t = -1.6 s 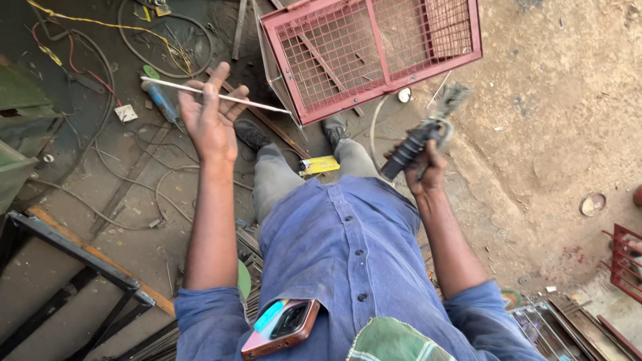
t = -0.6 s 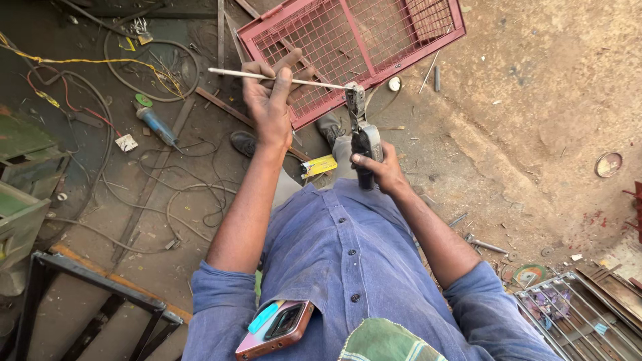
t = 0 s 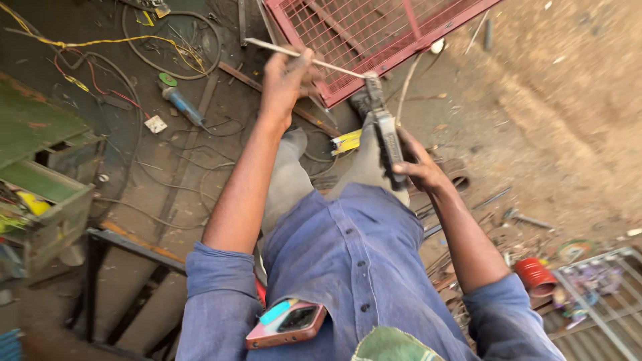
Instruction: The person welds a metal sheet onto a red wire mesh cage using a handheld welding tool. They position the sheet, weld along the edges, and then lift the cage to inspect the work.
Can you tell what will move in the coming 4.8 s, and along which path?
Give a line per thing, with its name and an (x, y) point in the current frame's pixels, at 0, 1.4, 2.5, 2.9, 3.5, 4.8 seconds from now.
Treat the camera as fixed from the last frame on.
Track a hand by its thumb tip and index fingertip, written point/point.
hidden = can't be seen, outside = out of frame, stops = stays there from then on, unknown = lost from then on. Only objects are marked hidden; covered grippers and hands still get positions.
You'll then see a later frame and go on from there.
welding electrode holder: (385, 130) (344, 127) (345, 115) (339, 114) (359, 118) (323, 58)
welding rod: (306, 59) (313, 77) (316, 73) (311, 72) (327, 64) (282, 4)
left hand: (307, 56)/(305, 59) (274, 52)/(271, 50) (272, 54)/(270, 50) (273, 54)/(271, 49) (274, 49)/(270, 48) (281, 44)/(280, 45)
right hand: (395, 169)/(384, 129) (335, 142)/(350, 123) (331, 143)/(353, 114) (324, 142)/(350, 109) (349, 135)/(364, 115) (317, 75)/(325, 60)

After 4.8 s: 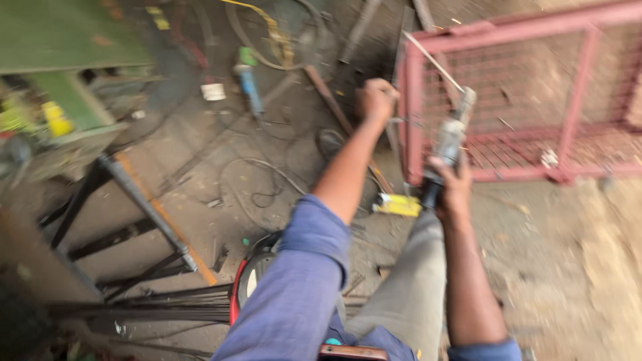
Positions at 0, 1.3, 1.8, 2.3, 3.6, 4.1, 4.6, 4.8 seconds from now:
welding electrode holder: (449, 145) (457, 141) (446, 137) (446, 134) (445, 134) (469, 183) (437, 244) (429, 231)
welding rod: (434, 62) (445, 60) (437, 70) (435, 66) (439, 70) (465, 100) (434, 168) (426, 159)
left hand: (397, 94)/(394, 94) (393, 94)/(388, 93) (393, 93)/(387, 93) (386, 93)/(384, 93) (391, 94)/(387, 91) (389, 94)/(384, 92) stops
right hand: (432, 163)/(448, 145) (418, 175)/(473, 143) (409, 178)/(472, 138) (409, 176)/(472, 136) (409, 175)/(471, 135) (428, 211)/(482, 187) (418, 263)/(442, 239) (410, 252)/(433, 229)

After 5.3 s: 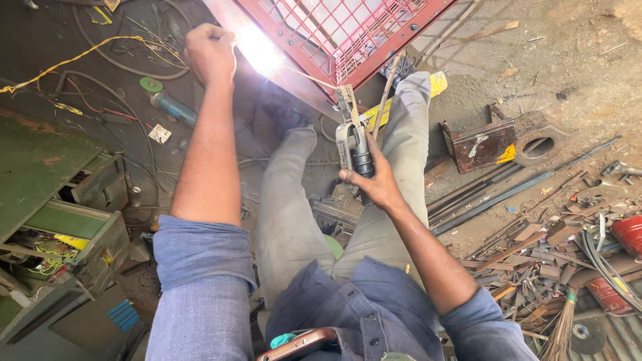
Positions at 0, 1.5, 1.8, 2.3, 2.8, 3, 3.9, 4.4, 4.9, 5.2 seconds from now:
welding electrode holder: (354, 140) (357, 140) (362, 138) (358, 138) (356, 139) (360, 139) (371, 144) (358, 141) (338, 160) (336, 160)
welding rod: (309, 77) (311, 79) (309, 70) (305, 75) (307, 74) (308, 74) (309, 71) (300, 55) (286, 94) (284, 100)
grey metal sheet: (263, 60) (265, 62) (263, 58) (263, 59) (263, 60) (263, 60) (265, 58) (284, 52) stops
left hand: (232, 35)/(225, 36) (231, 34)/(228, 35) (230, 34)/(226, 35) (233, 34)/(227, 35) (230, 35)/(227, 37) (232, 34)/(226, 36) (230, 37)/(230, 35) (186, 97)/(186, 86) (184, 149)/(187, 139) (211, 162)/(213, 151)
right hand: (341, 174)/(366, 130) (345, 174)/(366, 127) (347, 172)/(368, 126) (347, 173)/(367, 129) (346, 174)/(367, 129) (347, 174)/(367, 129) (361, 186)/(380, 142) (346, 178)/(366, 145) (336, 188)/(365, 168) (332, 184)/(355, 162)

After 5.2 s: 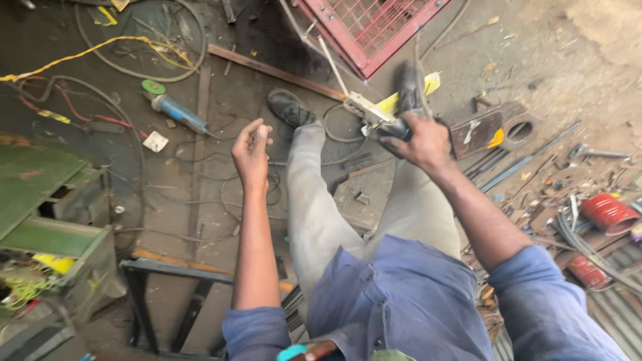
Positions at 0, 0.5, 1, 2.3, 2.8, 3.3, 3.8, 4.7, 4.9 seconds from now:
welding electrode holder: (383, 119) (369, 107) stops
left hand: (263, 129)/(261, 122) (290, 120)/(287, 112) (279, 127)/(278, 119) (287, 132)/(289, 126) (287, 134)/(289, 129) stops
right hand: (381, 142)/(399, 121) (373, 131)/(390, 115) (369, 131)/(386, 115) (371, 131)/(389, 115) (374, 134)/(390, 118) (376, 128)/(390, 111) (378, 126)/(391, 111) (373, 128)/(392, 113) (372, 128)/(391, 114)

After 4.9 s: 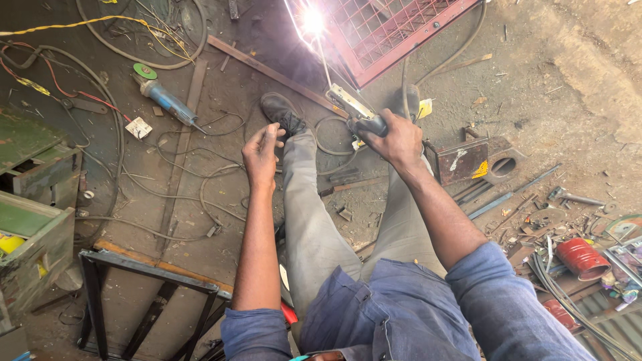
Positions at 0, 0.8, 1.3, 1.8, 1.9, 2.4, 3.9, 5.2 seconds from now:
welding electrode holder: (358, 111) (368, 119) (476, 171) (516, 194) (519, 194) (544, 176) (539, 236) (507, 112)
welding rod: (324, 60) (333, 54) (477, 106) (520, 139) (526, 140) (537, 110) (558, 179) (517, 59)
grey metal sheet: (306, 38) (306, 38) (306, 38) (305, 31) (306, 31) (304, 32) (416, 1) (388, 4)
left hand: (272, 126)/(278, 124) (283, 124)/(288, 128) (330, 78)/(319, 99) (316, 58)/(307, 72) (314, 58)/(306, 70) (323, 68)/(319, 78) (459, 11)/(437, 17) outside
right hand: (360, 132)/(380, 122) (371, 140)/(391, 126) (469, 184)/(489, 176) (512, 205)/(524, 201) (514, 204)/(527, 202) (549, 190)/(564, 178) (543, 237)/(544, 238) (460, 69)/(474, 42)

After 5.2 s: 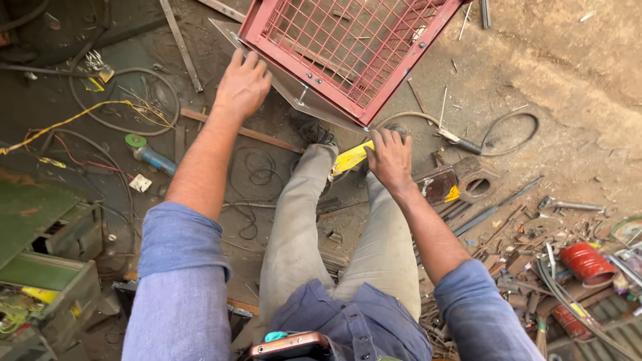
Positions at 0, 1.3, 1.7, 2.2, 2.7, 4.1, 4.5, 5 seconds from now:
red wire mesh cage: (346, 48) (345, 65) (425, 47) outside outside (305, 45) (304, 108) hidden
grey metal sheet: (296, 98) (284, 178) (319, 144) (426, 15) (396, 38) outside (401, 9) (319, 79)
left hand: (262, 82)/(262, 74) (248, 169)/(238, 161) (328, 63)/outside (273, 291)/(260, 289) (322, 114)/(206, 114) (382, 105)/(391, 100) (254, 125)/(264, 121) (216, 166)/(220, 161)
right hand: (364, 149)/(370, 128) (359, 212)/(356, 207) (446, 127)/(459, 106) outside outside (487, 38)/(471, 40) (355, 111)/(347, 111) (313, 250)/(309, 231)

